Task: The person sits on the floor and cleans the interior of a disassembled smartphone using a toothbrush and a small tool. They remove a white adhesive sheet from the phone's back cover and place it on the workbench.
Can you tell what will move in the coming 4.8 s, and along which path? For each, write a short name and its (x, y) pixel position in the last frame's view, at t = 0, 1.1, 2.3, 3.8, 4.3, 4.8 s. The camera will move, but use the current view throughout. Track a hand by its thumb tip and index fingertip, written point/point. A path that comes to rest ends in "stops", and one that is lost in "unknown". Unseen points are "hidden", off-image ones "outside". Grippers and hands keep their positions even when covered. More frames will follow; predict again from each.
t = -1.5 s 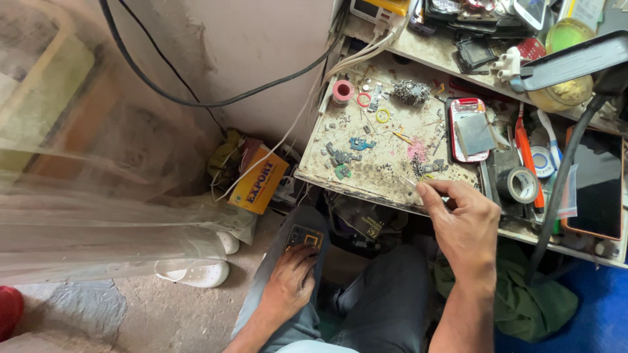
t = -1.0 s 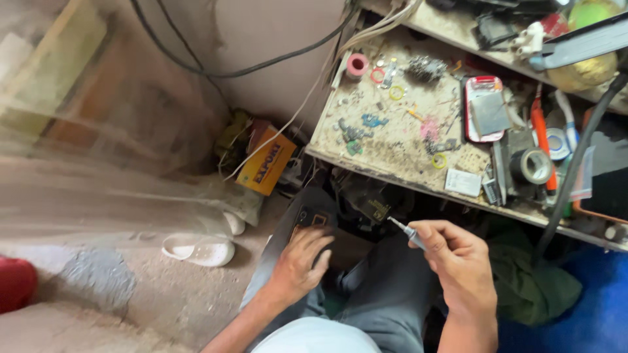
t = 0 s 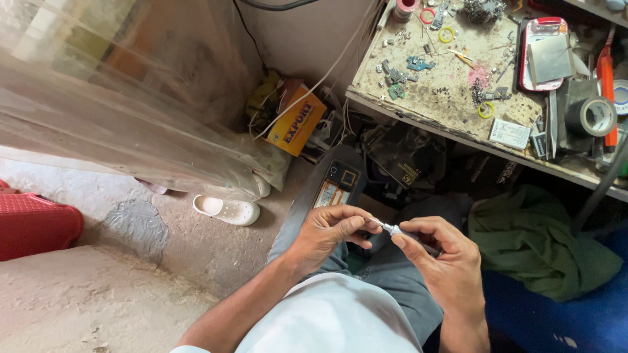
small grey screwdriver: (400, 233) (417, 240) (422, 240) (409, 221) (399, 221) (402, 215)
opened smartphone with exposed battery: (334, 193) (334, 193) (357, 236) (392, 252) (389, 251) (393, 222)
left hand: (358, 218)/(370, 220) (384, 224)/(393, 224) (351, 222)/(365, 200) (388, 240)/(391, 197) (388, 244)/(389, 200) (386, 240)/(393, 190)
right hand: (398, 239)/(403, 227) (413, 241)/(418, 231) (426, 252)/(429, 243) (414, 235)/(419, 228) (408, 238)/(413, 230) (411, 220)/(418, 213)

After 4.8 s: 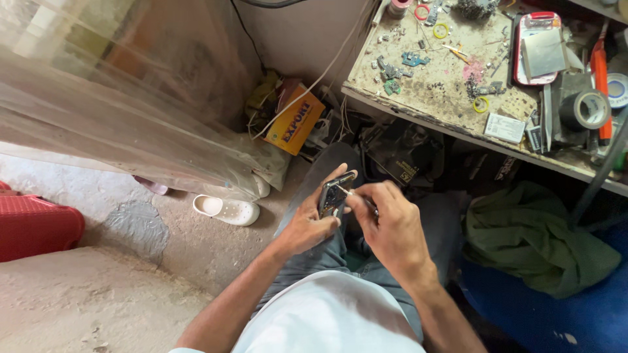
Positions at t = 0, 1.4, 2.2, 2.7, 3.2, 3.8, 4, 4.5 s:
small grey screwdriver: (365, 202) (355, 194) (362, 185) (501, 103) (502, 110) stops
opened smartphone with exposed battery: (334, 201) (340, 192) (334, 196) (322, 191) (330, 178) (321, 163) (319, 164) (317, 169)
left hand: (333, 226)/(343, 169) (340, 208)/(358, 159) (343, 204)/(347, 161) (329, 172)/(335, 159) (340, 156)/(344, 150) (332, 145)/(337, 141) (329, 145)/(334, 142) (328, 148)/(332, 144)
right hand: (349, 197)/(359, 187) (363, 184)/(366, 178) (381, 177)/(383, 169) (516, 92)/(535, 80) outside outside outside outside

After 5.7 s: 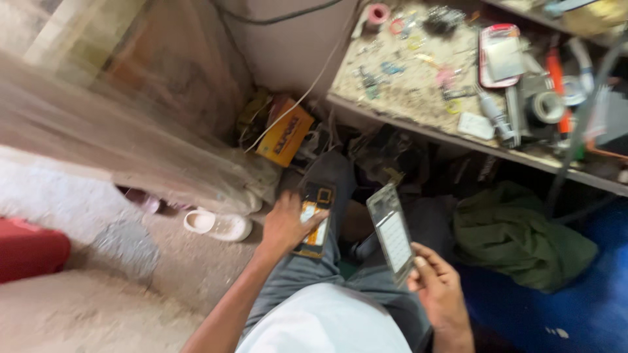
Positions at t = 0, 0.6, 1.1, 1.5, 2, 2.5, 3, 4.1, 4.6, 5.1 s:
opened smartphone with exposed battery: (313, 221) (317, 253) stops
phone back cover with white dotted sheet: (391, 235) (360, 207) (353, 215) (355, 211) (359, 206) (363, 207) (367, 218) (349, 216) (345, 204) (351, 217)
blue and white toothbrush: (586, 75) (586, 75) (571, 55) (568, 55) (613, 33) (374, 190) (361, 201) (363, 187) (340, 210) (345, 195)
left hand: (332, 211)/(299, 192) (357, 172)/(380, 169) (335, 182)/(361, 162) (336, 185)/(363, 159) (328, 166)/(370, 146) (329, 180)/(364, 150) (331, 195)/(368, 157) (309, 192)/(341, 154) (298, 186)/(330, 139) (307, 189)/(345, 144)
right hand: (418, 260)/(410, 245) (393, 235)/(383, 222) (606, 61)/(608, 65) (618, 53)/outside outside (385, 197)/(387, 194) (387, 210)/(391, 205) (365, 219)/(372, 199) (353, 244)/(355, 220) (368, 228)/(372, 203)

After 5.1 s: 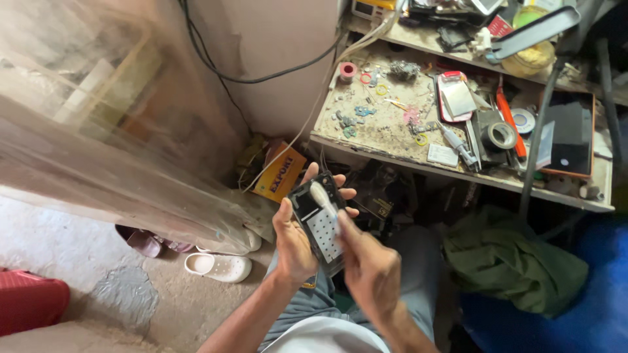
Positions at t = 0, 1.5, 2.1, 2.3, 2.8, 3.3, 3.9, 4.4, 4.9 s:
phone back cover with white dotted sheet: (323, 226) (315, 213) (287, 185) (298, 192) (285, 191) (288, 192) (307, 201) (305, 216) (294, 204)
blue and white toothbrush: (335, 221) (335, 199) (349, 252) (332, 258) (336, 254) (336, 224) (297, 221) (324, 193) (289, 199)
left hand: (281, 201)/(316, 164) (276, 183)/(311, 152) (236, 159)/(270, 124) (249, 163)/(283, 131) (232, 162)/(265, 128) (238, 164)/(275, 132) (259, 177)/(295, 143) (260, 189)/(295, 151) (245, 178)/(280, 138)
right hand: (342, 238)/(342, 214) (334, 221)/(338, 196) (348, 268)/(353, 245) (337, 271)/(341, 248) (339, 263)/(344, 241) (340, 240)/(343, 216) (313, 237)/(308, 213) (329, 217)/(330, 195) (305, 226)/(301, 203)

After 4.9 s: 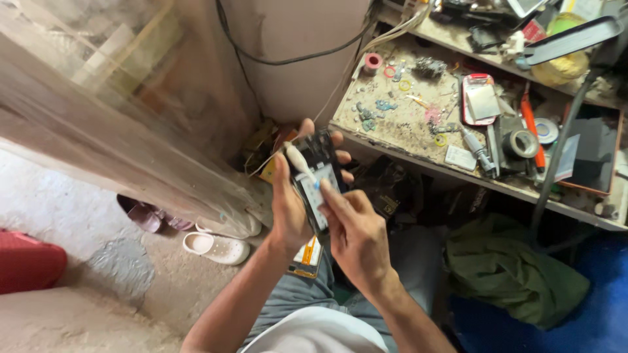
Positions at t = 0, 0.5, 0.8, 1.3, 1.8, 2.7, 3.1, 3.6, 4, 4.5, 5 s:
phone back cover with white dotted sheet: (319, 186) (289, 163) (276, 168) (281, 176) (295, 189) (275, 182) (249, 163) (256, 169) (293, 193) (291, 189) (286, 179)
blue and white toothbrush: (314, 181) (329, 247) (330, 232) (329, 198) (318, 181) (310, 180) (337, 227) (322, 210) (302, 178) (315, 168) (315, 171)
left hand: (273, 155)/(310, 119) (230, 133)/(264, 98) (218, 141)/(253, 103) (227, 145)/(266, 111) (243, 160)/(281, 124) (219, 155)/(260, 118) (186, 138)/(224, 99) (194, 143)/(232, 105) (241, 165)/(285, 130) (241, 163)/(280, 127) (235, 157)/(275, 118)
right hand: (326, 211)/(326, 186) (337, 260)/(338, 237) (341, 248)/(341, 225) (335, 219)/(337, 196) (325, 205)/(326, 181) (321, 205)/(321, 183) (336, 243)/(342, 224) (317, 236)/(320, 213) (314, 202)/(314, 177) (317, 202)/(314, 174) (314, 197)/(315, 173)

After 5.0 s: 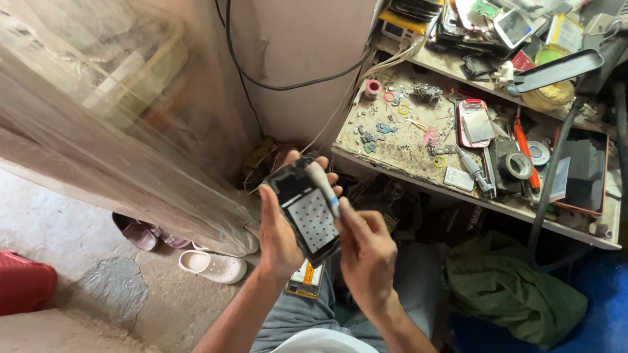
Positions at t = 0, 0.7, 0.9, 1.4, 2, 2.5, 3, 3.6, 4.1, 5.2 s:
phone back cover with white dotted sheet: (307, 210) (310, 218) (302, 215) (303, 204) (275, 193) (315, 208) (281, 185) (323, 216) (281, 189) (309, 225)
blue and white toothbrush: (334, 201) (334, 202) (331, 207) (303, 241) (340, 248) (353, 221) (357, 253) (348, 197) (417, 228) (435, 143)
left hand: (259, 190)/(295, 150) (264, 195)/(299, 159) (252, 191)/(290, 152) (253, 180)/(288, 140) (213, 170)/(246, 130) (270, 182)/(302, 141) (224, 160)/(255, 121) (280, 190)/(309, 154) (227, 160)/(255, 128) (307, 196)/(318, 198)
right hand: (332, 227)/(334, 204) (338, 226)/(341, 201) (339, 232)/(341, 208) (313, 258)/(313, 236) (342, 265)/(345, 243) (356, 242)/(363, 217) (357, 274)/(359, 251) (355, 228)/(354, 203) (415, 252)/(423, 231) (345, 245)/(334, 242)

